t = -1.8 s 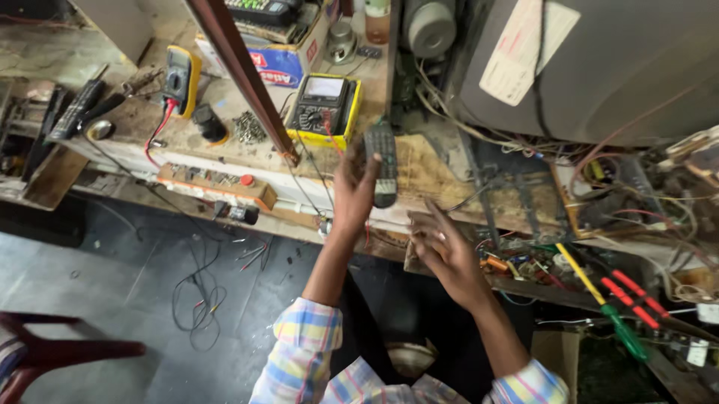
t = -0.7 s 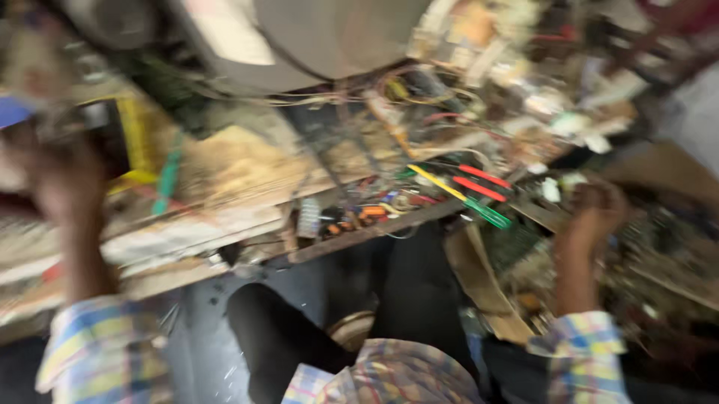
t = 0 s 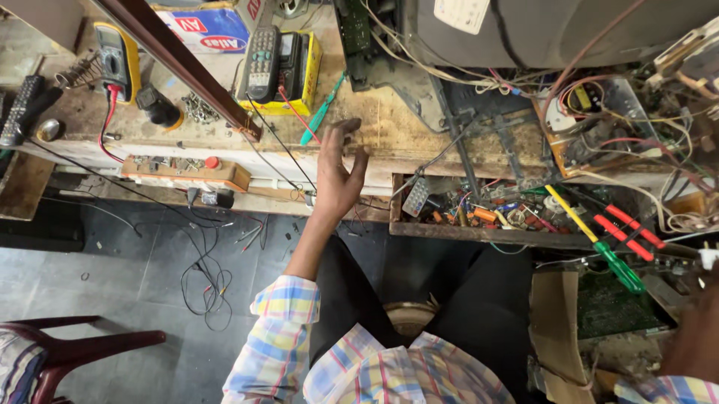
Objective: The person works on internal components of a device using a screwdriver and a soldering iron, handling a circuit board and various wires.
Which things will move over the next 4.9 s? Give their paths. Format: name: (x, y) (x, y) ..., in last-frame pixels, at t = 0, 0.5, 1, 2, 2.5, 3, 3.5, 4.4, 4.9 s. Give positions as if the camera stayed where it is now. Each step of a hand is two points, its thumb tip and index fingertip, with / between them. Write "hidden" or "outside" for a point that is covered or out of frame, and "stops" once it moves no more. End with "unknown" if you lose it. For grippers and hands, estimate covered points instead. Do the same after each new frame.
long yellow screwdriver with green handle: (592, 237) (592, 237) (607, 296) (373, 169) (365, 159) (363, 158) (365, 159) (377, 164) (371, 166)
left hand: (365, 150)/(357, 123) (357, 122)/(343, 92) (357, 119)/(341, 88) (360, 91)/(352, 72) (353, 88)/(342, 64) (352, 92)/(340, 69) (349, 88)/(352, 92) (346, 97)/(363, 100) (358, 97)/(360, 107)
right hand: (703, 254)/(702, 243) (637, 284)/(641, 277) (618, 351)/(619, 321) (390, 209)/(392, 186) (387, 201)/(389, 180) (395, 194)/(383, 181) (370, 197)/(378, 166) (388, 179)/(360, 182) (367, 173)/(366, 170)

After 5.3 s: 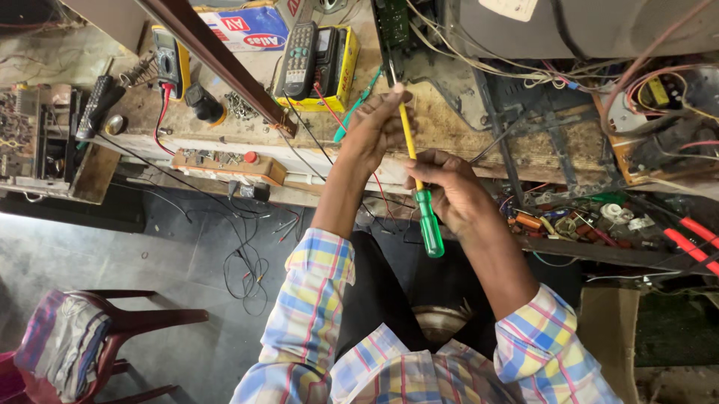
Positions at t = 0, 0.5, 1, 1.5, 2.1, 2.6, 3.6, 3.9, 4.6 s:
long yellow screwdriver with green handle: (412, 155) (414, 150) (406, 155) (412, 150) (440, 172) (462, 206) (443, 141) stops
left hand: (399, 92)/(408, 96) (393, 91)/(408, 88) (391, 93)/(408, 82) (389, 88)/(399, 78) (386, 84)/(400, 82) (352, 78)/(368, 87) (413, 46)/(418, 54) (400, 41)/(408, 53) (415, 52)/(418, 55)
right hand: (409, 162)/(405, 162) (415, 155)/(408, 155) (414, 152)/(398, 155) (422, 159)/(412, 163) (451, 190)/(437, 182) (458, 247)/(467, 210) (444, 188)/(448, 152) (460, 177)/(455, 139) (452, 176)/(431, 151)

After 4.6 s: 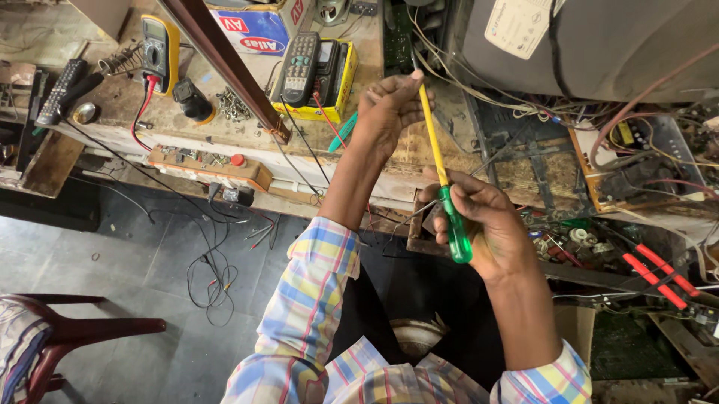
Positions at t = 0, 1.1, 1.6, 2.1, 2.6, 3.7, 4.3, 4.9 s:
long yellow screwdriver with green handle: (438, 159) (441, 152) (442, 150) (443, 152) (441, 153) (445, 154) (438, 143) (442, 144)
left hand: (418, 78)/(420, 81) (420, 84)/(426, 91) (421, 81)/(429, 84) (422, 88)/(431, 90) (423, 86)/(432, 84) (405, 36)/(419, 38) (404, 31)/(413, 27) (404, 29)/(410, 28)
right hand: (452, 197)/(432, 172) (447, 158)/(429, 160) (458, 148)/(435, 145) (440, 151)/(436, 153) (435, 155)/(432, 156) (444, 193)/(452, 149) (432, 171)/(439, 125) (446, 168)/(444, 125)

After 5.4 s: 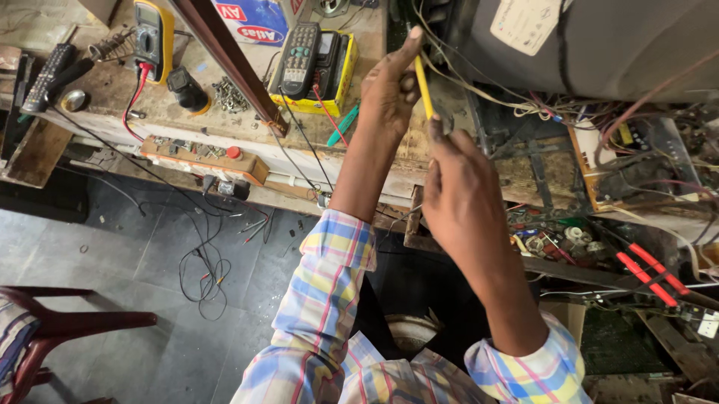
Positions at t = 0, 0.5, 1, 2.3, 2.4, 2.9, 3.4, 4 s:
long yellow screwdriver with green handle: (430, 116) (438, 142) (429, 136) (431, 141) (428, 142) (437, 139) (449, 145) (513, 306)
left hand: (413, 38)/(411, 54) (416, 45)/(424, 48) (408, 48)/(417, 56) (408, 57)/(424, 57) (403, 60)/(422, 54) (404, 34)/(411, 34) (400, 27)/(410, 26) (374, 117)/(369, 123)
right hand: (441, 165)/(446, 123) (438, 153)/(425, 149) (438, 149)/(426, 146) (441, 136)/(418, 140) (442, 141)/(422, 139) (430, 140)/(428, 138) (449, 156)/(445, 143) (512, 318)/(510, 295)

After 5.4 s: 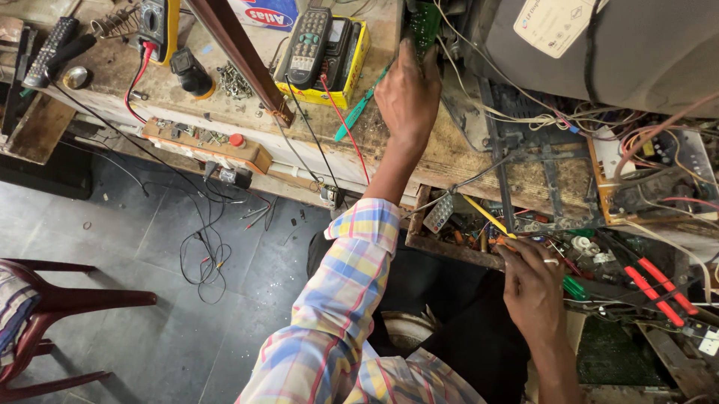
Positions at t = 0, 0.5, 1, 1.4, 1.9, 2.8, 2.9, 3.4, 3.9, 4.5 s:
small tan and green circuit board with buttons: (424, 27) (439, 51) (421, 112) (436, 175) (442, 216) (463, 272) (464, 272) (473, 274) (479, 267) (488, 273)
left hand: (430, 50)/(410, 43) (427, 66)/(416, 58) (419, 129)/(415, 130) (431, 199)/(437, 183) (440, 232)/(436, 229) (460, 286)/(450, 279) (461, 287)/(451, 280) (463, 293)/(452, 280) (447, 272)/(440, 257) (395, 77)/(360, 15)
right hand: (507, 263)/(501, 247) (504, 263)/(496, 249) (501, 264)/(493, 248) (498, 264)/(490, 249) (483, 276)/(475, 259) (463, 293)/(461, 270) (463, 292)/(461, 271) (463, 289)/(472, 264) (458, 280)/(476, 255) (468, 281)/(486, 259)

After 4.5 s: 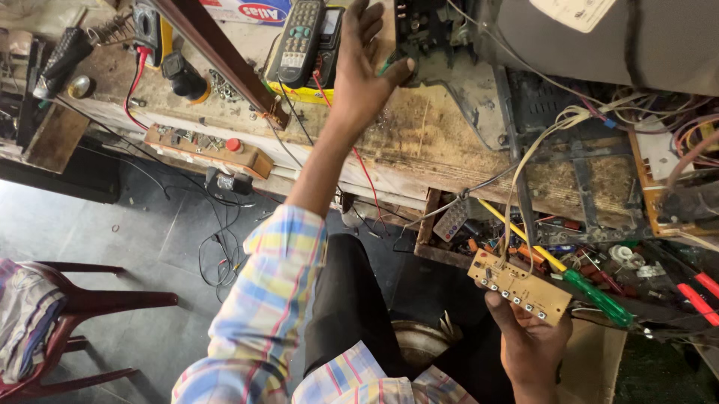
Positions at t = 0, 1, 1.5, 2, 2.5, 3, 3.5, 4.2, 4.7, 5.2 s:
small tan and green circuit board with buttons: (519, 287) (524, 291) (519, 287) (516, 285) (501, 280) (502, 282) (508, 283) (509, 282) (507, 284) (503, 285)
left hand: (412, 66)/outside (410, 59)/outside (404, 67)/(402, 12) (380, 133)/(365, 110) (419, 266)/(417, 240) (408, 88)/(406, 48) (407, 61)/(404, 53) (402, 84)/(410, 64) (412, 139)/(417, 131) (406, 149)/(413, 128)
right hand: (495, 296)/(516, 271) (499, 300)/(515, 273) (496, 298)/(511, 271) (494, 294)/(510, 267) (477, 291)/(491, 263) (478, 291)/(491, 265) (483, 292)/(491, 271) (486, 291)/(495, 269) (483, 292)/(498, 266) (481, 292)/(498, 261)

